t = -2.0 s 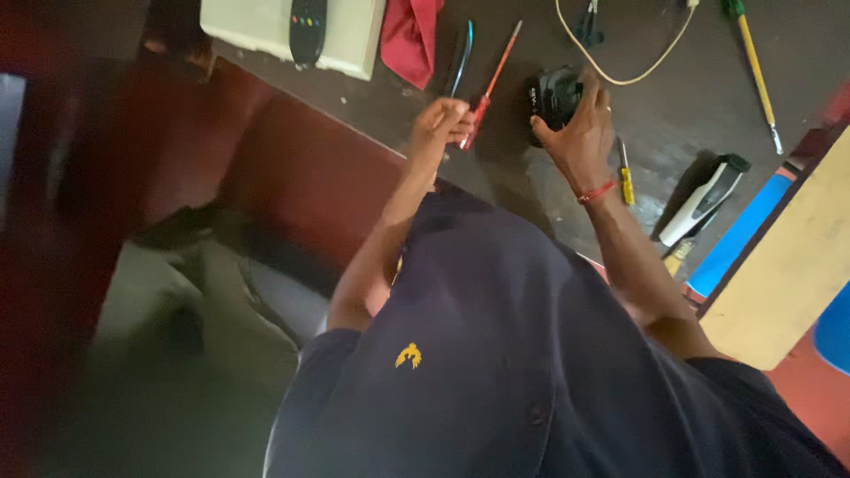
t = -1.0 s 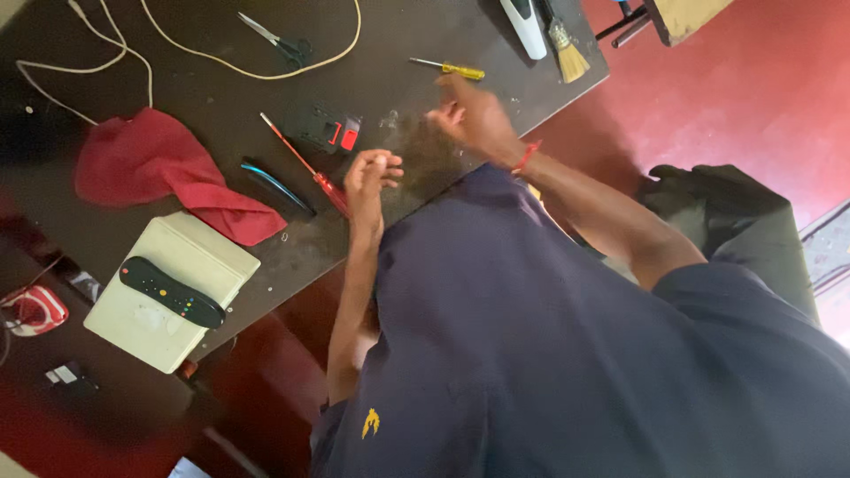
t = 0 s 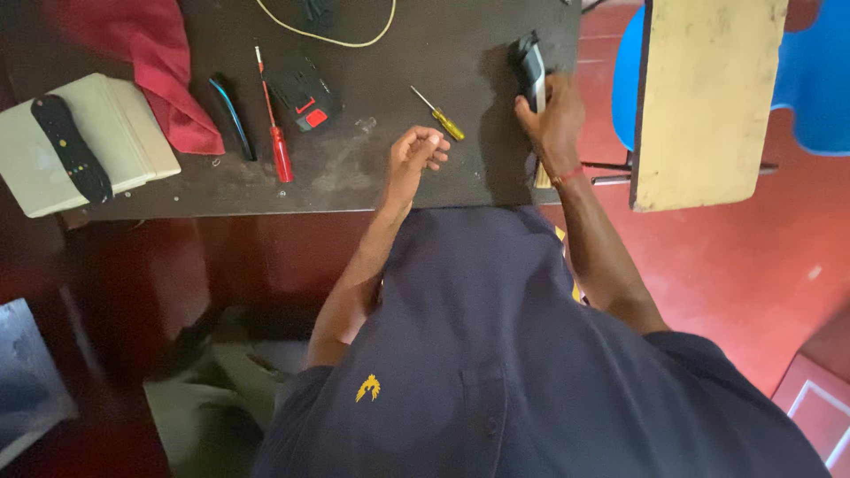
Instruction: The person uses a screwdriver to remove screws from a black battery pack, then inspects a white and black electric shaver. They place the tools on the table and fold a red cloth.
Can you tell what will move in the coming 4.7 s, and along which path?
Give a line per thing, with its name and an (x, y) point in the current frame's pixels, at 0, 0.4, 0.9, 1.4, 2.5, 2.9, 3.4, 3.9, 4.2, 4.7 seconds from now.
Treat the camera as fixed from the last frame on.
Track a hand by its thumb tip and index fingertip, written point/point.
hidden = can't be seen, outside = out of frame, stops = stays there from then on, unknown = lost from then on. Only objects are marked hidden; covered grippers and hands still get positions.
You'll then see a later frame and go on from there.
white and black electric shaver: (534, 80) (485, 146) (416, 225) (382, 213) (504, 293) (560, 295) (498, 274) (447, 259) (394, 264) (335, 273)
black shaver comb attachment: (526, 45) (492, 84) (411, 156) (380, 158) (475, 187) (464, 180) (387, 185) (355, 178) (330, 190) (324, 195)
left hand: (433, 135)/(441, 138) (446, 107)/(461, 82) (438, 122)/(453, 111) (405, 121)/(409, 133) (465, 110)/(464, 126) (439, 122)/(453, 117) (404, 126)/(427, 98) (405, 126)/(418, 80) (397, 133)/(408, 86) (416, 146)/(410, 96)
right hand: (519, 100)/(544, 91) (530, 133)/(480, 131) (430, 177)/(430, 166) (390, 180)/(391, 192) (460, 214)/(459, 216) (513, 233)/(509, 239) (560, 214)/(527, 215) (517, 201)/(505, 197) (468, 207)/(476, 190) (446, 196)/(443, 184)

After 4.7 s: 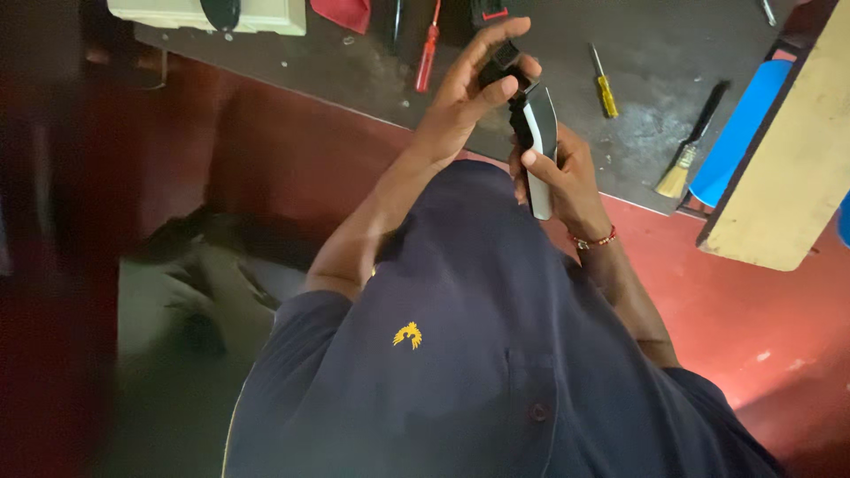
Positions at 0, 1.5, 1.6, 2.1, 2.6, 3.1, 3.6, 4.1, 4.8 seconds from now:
white and black electric shaver: (537, 143) (522, 135) (522, 136) (549, 128) (553, 115) (546, 97) (551, 101) (565, 110) (568, 121)
black shaver comb attachment: (503, 65) (501, 64) (500, 65) (475, 41) (495, 98) (499, 92) (505, 91) (515, 92) (526, 98)
left hand: (514, 85)/(519, 30) (496, 78)/(520, 33) (495, 81)/(519, 36) (455, 38)/(489, 19) (521, 95)/(551, 54) (525, 74)/(536, 49) (534, 76)/(539, 55) (540, 76)/(547, 56) (551, 97)/(578, 63)
right hand: (524, 149)/(517, 139) (508, 138)/(505, 137) (508, 139)/(505, 138) (546, 167)/(540, 116) (538, 143)/(564, 95) (544, 137)/(543, 93) (550, 139)/(542, 109) (583, 143)/(542, 109) (587, 147)/(536, 121)

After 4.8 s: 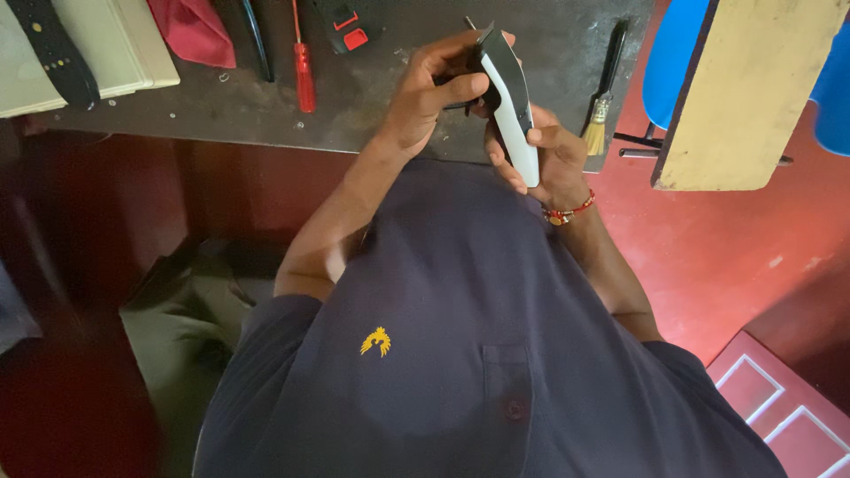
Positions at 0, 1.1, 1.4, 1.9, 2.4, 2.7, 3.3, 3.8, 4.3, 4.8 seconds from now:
white and black electric shaver: (510, 105) (497, 125) (494, 123) (495, 127) (495, 124) (506, 121) (494, 124) (491, 121) (498, 124) (497, 117)
black shaver comb attachment: (461, 90) (437, 39) (449, 37) (454, 41) (454, 38) (454, 39) (458, 34) (464, 51) (479, 61) (474, 54)
left hand: (484, 85)/(507, 44) outside/(453, 12) (426, 13)/(472, 20) (437, 14)/(474, 28) (434, 26)/(469, 20) (436, 18)/(474, 23) (432, 14)/(475, 19) (417, 20)/(500, 32) (427, 35)/(518, 50) (438, 18)/(507, 33)
right hand: (534, 128)/(480, 110) (517, 148)/(485, 130) (514, 147)/(480, 126) (512, 149)/(485, 130) (512, 147)/(484, 130) (525, 147)/(486, 123) (514, 145)/(484, 129) (504, 132)/(475, 121) (504, 146)/(473, 122) (487, 159)/(505, 113)

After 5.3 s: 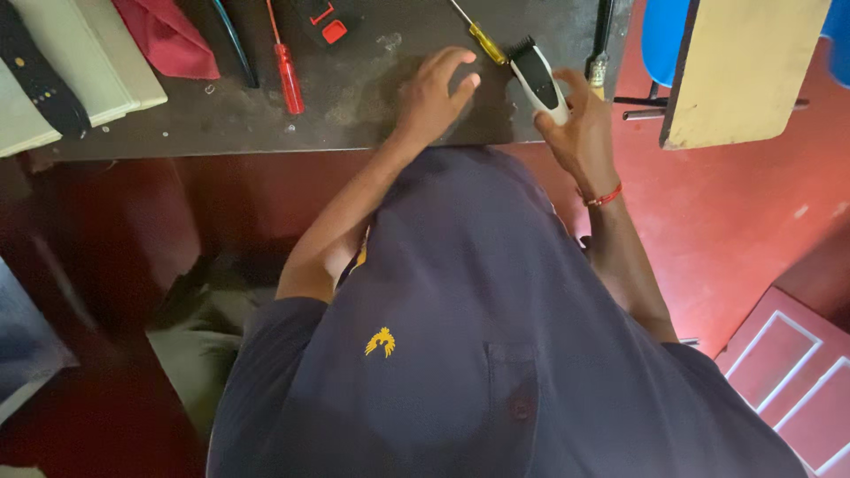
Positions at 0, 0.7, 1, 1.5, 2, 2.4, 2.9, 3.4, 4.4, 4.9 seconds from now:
white and black electric shaver: (542, 86) (551, 57) (548, 47) (547, 32) (541, 26) (539, 23) (542, 22) (514, 57) outside outside
black shaver comb attachment: (522, 52) (533, 31) (529, 28) (521, 23) (517, 20) (516, 17) outside (475, 9) outside outside
left hand: (472, 82)/(466, 61) (479, 101)/(474, 74) (481, 103)/(475, 78) (480, 99)/(476, 77) (481, 99)/(475, 77) (481, 98)/(476, 77) (480, 89)/(474, 74) (474, 73)/(473, 70) (467, 64)/(468, 62) (447, 73)/(446, 65)
right hand: (541, 115)/(557, 76) (551, 80)/(563, 48) (554, 69)/(562, 40) (553, 50)/(564, 24) (554, 39)/(563, 7) (549, 37)/(559, 11) (548, 61)/(562, 26) (536, 73)/(522, 50) outside outside

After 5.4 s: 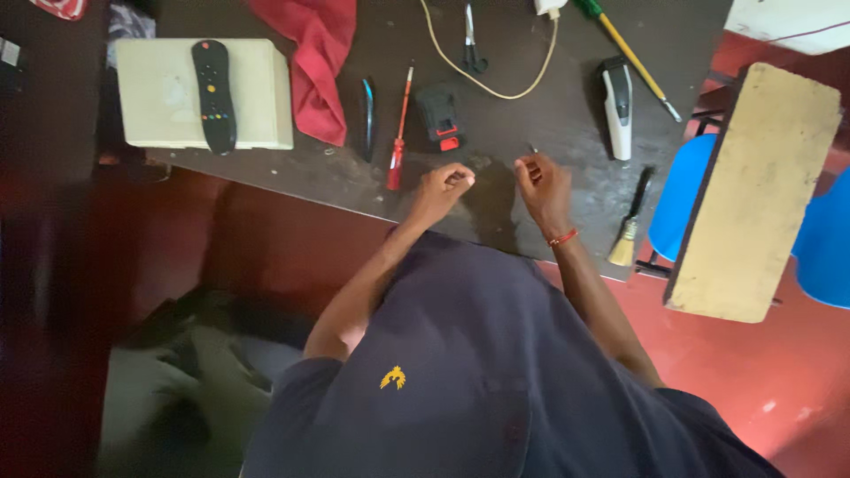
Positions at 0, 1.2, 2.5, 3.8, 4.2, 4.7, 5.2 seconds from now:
red cloth: (313, 56) outside (307, 224) (360, 336) (362, 297) (395, 269) (384, 295)
left hand: (469, 180)/(469, 177) (356, 65)/(329, 49) (268, 232)/(268, 226) (357, 367)/(340, 339) (334, 324)/(332, 304) (412, 281)/(411, 267) (412, 305)/(409, 302)
right hand: (518, 163)/(522, 164) (452, 159)/(453, 166) (429, 167)/(428, 170) (322, 362)/(322, 354) (372, 323)/(374, 314) (402, 322)/(410, 307) (400, 303)/(410, 290)

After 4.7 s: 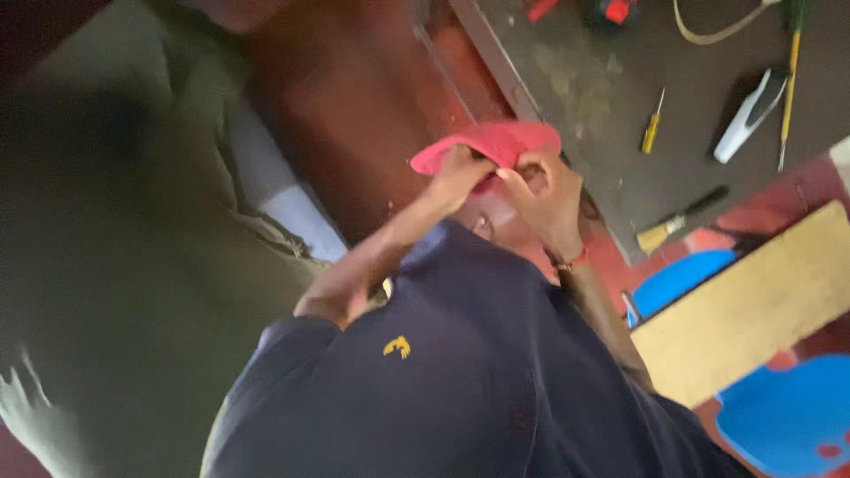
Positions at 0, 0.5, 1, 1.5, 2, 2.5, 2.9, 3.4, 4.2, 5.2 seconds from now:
red cloth: (489, 146) (459, 165) (452, 154) (437, 176) (443, 189) (470, 156) (480, 119) (477, 136) (441, 111) (498, 116)
left hand: (496, 165)/(501, 156) (495, 178)/(491, 176) (459, 153)/(466, 152) (442, 152)/(451, 144) (445, 163)/(454, 156) (447, 130)/(465, 118) (443, 111)/(449, 101) (455, 141)/(449, 136) (391, 85)/(399, 93) (395, 57)/(394, 71)
right hand: (503, 172)/(520, 164) (495, 165)/(506, 163) (477, 146)/(472, 153) (452, 153)/(469, 144) (471, 169)/(472, 173) (503, 138)/(471, 146) (524, 116)/(519, 114) (480, 131)/(484, 130) (504, 116)/(500, 112) (597, 133)/(608, 124)

